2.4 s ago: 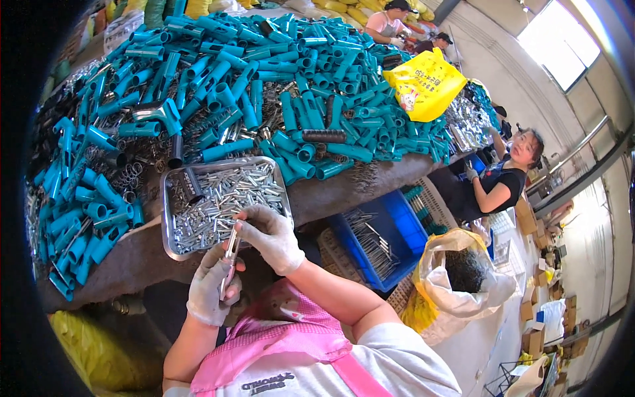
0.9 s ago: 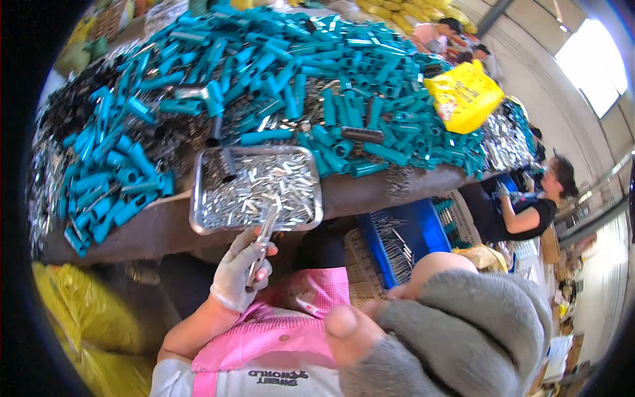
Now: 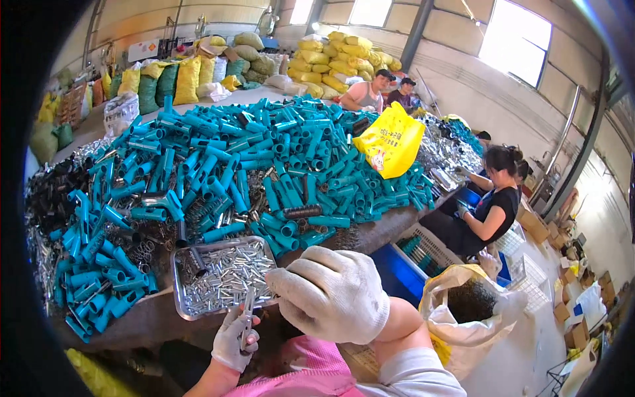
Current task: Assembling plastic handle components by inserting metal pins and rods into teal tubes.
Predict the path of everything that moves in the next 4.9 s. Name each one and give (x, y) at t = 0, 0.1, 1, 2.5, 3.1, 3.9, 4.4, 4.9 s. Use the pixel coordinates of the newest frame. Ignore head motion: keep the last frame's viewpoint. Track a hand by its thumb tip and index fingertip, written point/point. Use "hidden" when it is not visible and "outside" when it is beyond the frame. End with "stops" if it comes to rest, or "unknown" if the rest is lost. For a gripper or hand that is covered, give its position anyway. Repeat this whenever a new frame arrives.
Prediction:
slotted metal tube: (246, 318) (247, 317) (250, 317) (255, 313) (243, 323) (271, 337) (287, 341) (280, 327)
left hand: (243, 318)/(243, 307) (243, 318)/(243, 307) (246, 318)/(247, 308) (251, 316)/(253, 304) (238, 322)/(242, 310) (271, 333)/(277, 322) (280, 340)/(285, 333) (278, 326)/(279, 321)
right hand: (288, 293)/(275, 278) (285, 292)/(273, 277) (277, 293)/(269, 284) (430, 249)/(414, 232) (290, 329)/(275, 321) (281, 315)/(275, 306) (362, 322)/(361, 320) (350, 282)/(353, 272)

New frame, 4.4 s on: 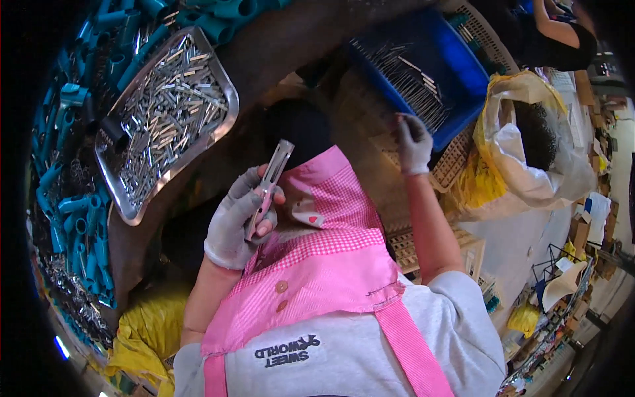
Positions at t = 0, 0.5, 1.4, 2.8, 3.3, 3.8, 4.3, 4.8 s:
slotted metal tube: (270, 186) (259, 158) (251, 154) (183, 231) (195, 232) (207, 243) (211, 225) (150, 185)
thin metal rod: hidden hidden hidden (194, 167) (218, 168) (223, 185) (223, 178) (174, 141)
left hand: (257, 191)/(267, 169) (252, 160)/(258, 144) (251, 155)/(255, 139) (172, 245)/(182, 212) (184, 244)/(201, 209) (196, 251)/(215, 212) (199, 239)/(218, 200) (142, 215)/(149, 173)
right hand: (398, 118)/(396, 114) (377, 54)/(381, 42) (389, 51)/(393, 52) (203, 164)/(194, 154) (230, 169)/(216, 164) (228, 197)/(211, 175) (233, 201)/(218, 180) (175, 165)/(162, 145)

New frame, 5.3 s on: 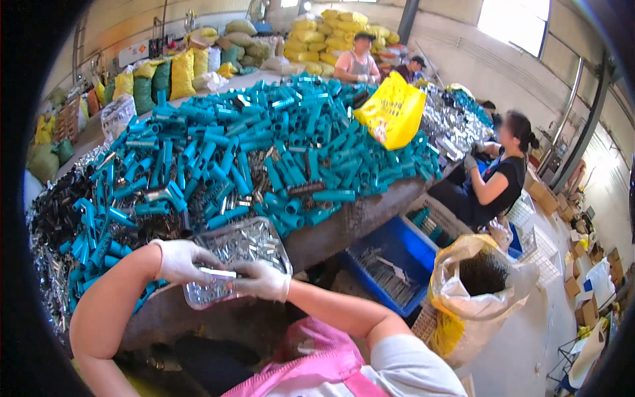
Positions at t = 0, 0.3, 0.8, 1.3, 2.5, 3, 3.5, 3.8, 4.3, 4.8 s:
slotted metal tube: (214, 272) (220, 270) hidden hidden hidden hidden hidden hidden (211, 286) (211, 286)
thin metal rod: (261, 266) (266, 257) (274, 243) (258, 251) hidden hidden hidden hidden (280, 249) (275, 258)
small metal sleeve: hidden hidden hidden hidden hidden hidden (239, 276) (241, 273) (257, 282) (260, 283)
left hand: (216, 287)/(220, 272) (219, 282)/(222, 269) (224, 287)/(230, 271) (214, 285)/(214, 272) (250, 279)/(243, 267) (243, 279)/(247, 270) (240, 280)/(241, 270) (240, 278)/(244, 270) (248, 281)/(262, 277) (250, 280)/(264, 275)
right hand: (233, 287)/(225, 275) (238, 283)/(235, 281) (275, 239)/(263, 244) (261, 241)/(250, 239) (247, 265)/(239, 262) (248, 274)/(244, 265) (251, 277)/(243, 267) (269, 261)/(262, 257) (276, 253)/(272, 249) (272, 261)/(268, 257)

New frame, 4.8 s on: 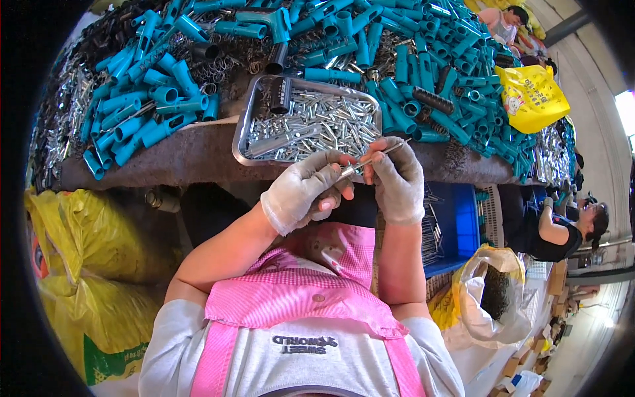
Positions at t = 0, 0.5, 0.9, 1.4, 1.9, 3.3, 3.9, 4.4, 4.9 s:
slotted metal tube: (282, 142) (282, 142) (282, 142) (282, 142) hidden (282, 179) (312, 206) (317, 230) (325, 220)
thin metal rod: (383, 153) (378, 159) (375, 156) (363, 162) hidden (371, 163) (359, 188) hidden hidden
small metal sleeve: (346, 172) (345, 175) (344, 174) (337, 176) hidden (396, 166) (379, 185) hidden hidden
left hand: (340, 163)/(353, 163) (337, 168)/(351, 169) (338, 169)/(349, 171) (325, 175)/(334, 177) (334, 181)/(340, 174) (278, 176)/(291, 161) (311, 209)/(331, 196) (316, 227)/(340, 217) (316, 215)/(336, 213)
right hand: (377, 154)/(373, 147) (373, 158)/(370, 153) (371, 156)/(369, 153) (353, 166)/(351, 158) (340, 182)/(331, 171) (400, 171)/(396, 164) (362, 197)/(359, 186) (366, 215)/(357, 197) (360, 200)/(348, 195)

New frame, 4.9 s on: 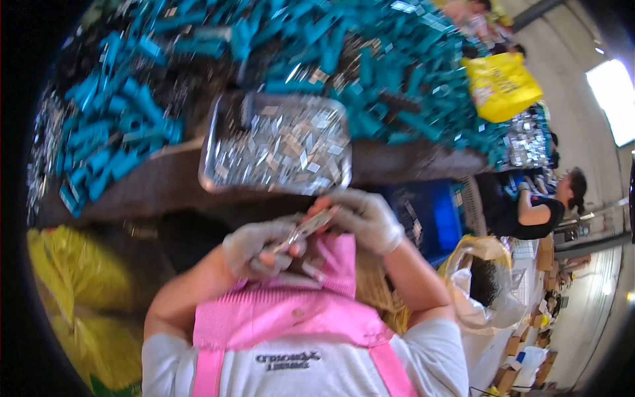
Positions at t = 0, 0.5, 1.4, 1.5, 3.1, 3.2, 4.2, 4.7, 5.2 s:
slotted metal tube: (301, 233) (306, 225) (305, 223) (304, 222) (256, 181) (256, 179) (266, 197) (249, 192) (240, 191)
teal plastic tube: (295, 87) (295, 87) (295, 87) (295, 87) (295, 87) (295, 87) (295, 87) (289, 86) (340, 72)
coil spring: hidden hidden hidden hidden hidden hidden (294, 162) (256, 185) (247, 179)
left hand: (292, 230)/(311, 225) (301, 221)/(315, 218) (301, 222)/(312, 214) (301, 222)/(313, 213) (244, 178)/(255, 168) (245, 176)/(256, 165) (256, 194)/(267, 184) (242, 196)/(251, 189) (230, 190)/(241, 185)
right hand: (334, 210)/(322, 206) (335, 210)/(326, 196) (336, 204)/(326, 191) (337, 203)/(327, 190) (373, 53)/(379, 44) (380, 50)/(388, 43) (304, 151)/(295, 142) (306, 83)/(303, 76) (359, 74)/(357, 64)

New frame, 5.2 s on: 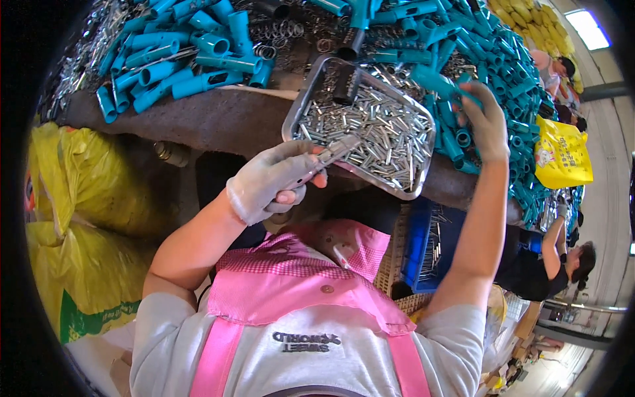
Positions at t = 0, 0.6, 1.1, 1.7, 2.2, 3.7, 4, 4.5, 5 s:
slotted metal tube: (319, 163) (321, 209) (297, 229) hidden hidden hidden hidden hidden hidden
teal plastic tube: (443, 85) (369, 201) (340, 217) (326, 185) (328, 178) (321, 195) (318, 194) (301, 187) (249, 146)
small metal pin: hidden hidden hidden hidden (381, 162) (327, 210) (319, 209) (293, 198) hidden
left hand: (312, 159)/(321, 157) (325, 207)/(337, 199) (339, 209)/(344, 208) (312, 183)/(324, 191) (312, 180)/(324, 182) (303, 201)/(317, 195) (304, 214)/(312, 194) (278, 198)/(292, 183) (225, 153)/(238, 156)
right hand: (464, 98)/(463, 87) (398, 172)/(374, 193) (370, 186)/(354, 202) (379, 156)/(379, 143) (387, 164)/(389, 157) (331, 217)/(337, 202) (319, 210)/(329, 192) (297, 198)/(291, 181) (258, 74)/(254, 59)

